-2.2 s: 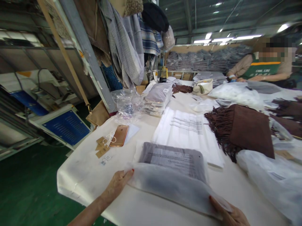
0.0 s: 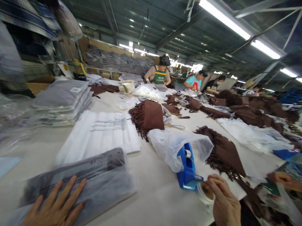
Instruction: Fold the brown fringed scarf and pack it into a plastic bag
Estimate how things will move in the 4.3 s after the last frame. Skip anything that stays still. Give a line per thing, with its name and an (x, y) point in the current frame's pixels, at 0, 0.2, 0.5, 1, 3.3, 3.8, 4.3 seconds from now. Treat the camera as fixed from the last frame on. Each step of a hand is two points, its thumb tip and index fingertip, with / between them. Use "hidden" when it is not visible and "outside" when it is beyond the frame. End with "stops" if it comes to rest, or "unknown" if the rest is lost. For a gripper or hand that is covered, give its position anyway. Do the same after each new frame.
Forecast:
scarf packed in translucent plastic bag: hidden hidden (79, 189) (78, 196) hidden hidden (77, 189)
piece of clear tape: (200, 178) (197, 186) (195, 185) (118, 189) hidden hidden hidden
piece of clear tape: hidden hidden hidden hidden hidden (195, 185) (45, 211)
right hand: (205, 178)/(202, 181) (201, 192)/(198, 192) (192, 186)/(191, 189) (111, 193)/(117, 201) (206, 182)/(202, 182) (191, 188)/(188, 190) (44, 217)/(56, 222)

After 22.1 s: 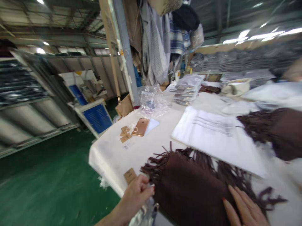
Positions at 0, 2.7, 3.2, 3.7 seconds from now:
brown fringed scarf: (198, 188) (204, 188) (199, 190) (210, 198)
left hand: (151, 188)/(149, 189) (194, 211)/(188, 168) outside/(225, 200) (174, 154)/(170, 158)

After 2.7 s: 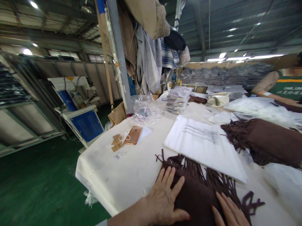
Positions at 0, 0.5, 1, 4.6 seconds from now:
brown fringed scarf: (198, 195) (194, 197) (205, 205) (229, 209)
left hand: (191, 220)/(183, 176) outside/(218, 206) (170, 162)/(166, 166) unknown

